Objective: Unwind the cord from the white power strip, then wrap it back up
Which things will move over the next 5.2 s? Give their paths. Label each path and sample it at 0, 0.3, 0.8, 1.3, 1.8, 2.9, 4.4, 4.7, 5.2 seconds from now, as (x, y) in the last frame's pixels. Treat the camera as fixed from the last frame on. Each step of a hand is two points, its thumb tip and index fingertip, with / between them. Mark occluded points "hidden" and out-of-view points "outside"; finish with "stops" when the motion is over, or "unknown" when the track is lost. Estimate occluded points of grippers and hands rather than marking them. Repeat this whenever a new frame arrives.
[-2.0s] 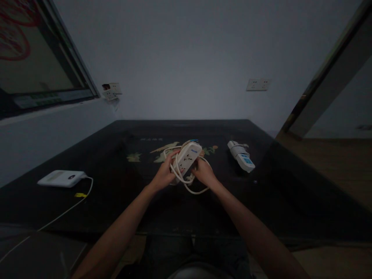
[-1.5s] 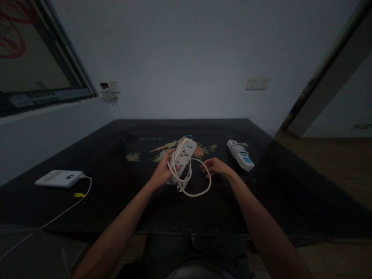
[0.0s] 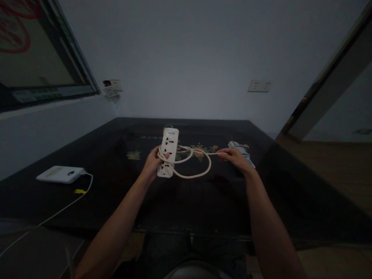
white power strip with cord: (168, 153) (166, 150) (164, 149) (165, 151) (168, 152) (173, 159) (192, 161) (195, 163) (197, 166)
left hand: (171, 155)/(166, 147) (169, 152)/(163, 143) (167, 151)/(160, 143) (168, 152)/(162, 144) (170, 154)/(165, 144) (173, 156)/(171, 148) (185, 173)/(185, 156) (186, 175)/(188, 158) (188, 177)/(190, 159)
right hand: (218, 154)/(216, 155) (221, 151)/(219, 151) (217, 151)/(215, 149) (199, 165)/(196, 157) (203, 157)/(203, 158) (212, 152)/(217, 155) (212, 145)/(213, 146) stops

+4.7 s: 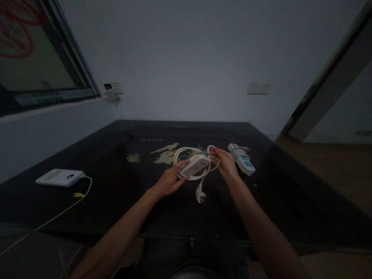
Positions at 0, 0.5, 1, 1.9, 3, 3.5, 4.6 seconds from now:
white power strip with cord: (195, 166) (197, 169) (187, 163) (177, 164) (185, 168) (191, 165) (191, 175)
left hand: (186, 178)/(188, 161) (188, 180)/(190, 162) (186, 175)/(185, 156) (182, 165)/(176, 150) (187, 172)/(180, 152) (173, 156)/(172, 149) (186, 167)/(183, 159)
right hand: (212, 148)/(213, 150) (211, 147)/(211, 149) (195, 158)/(192, 149) (181, 163)/(175, 151) (195, 156)/(196, 152) (204, 149)/(203, 149) (198, 152)/(198, 154)

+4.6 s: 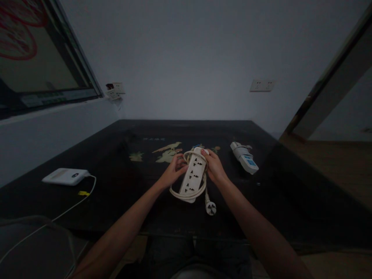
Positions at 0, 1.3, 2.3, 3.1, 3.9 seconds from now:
white power strip with cord: (194, 174) (202, 166) (199, 166) (196, 168) (196, 168)
left hand: (189, 166)/(186, 158) (193, 177)/(187, 159) unknown
right hand: (200, 151)/(200, 153) (212, 147)/(213, 149) (212, 148)/(212, 152) stops

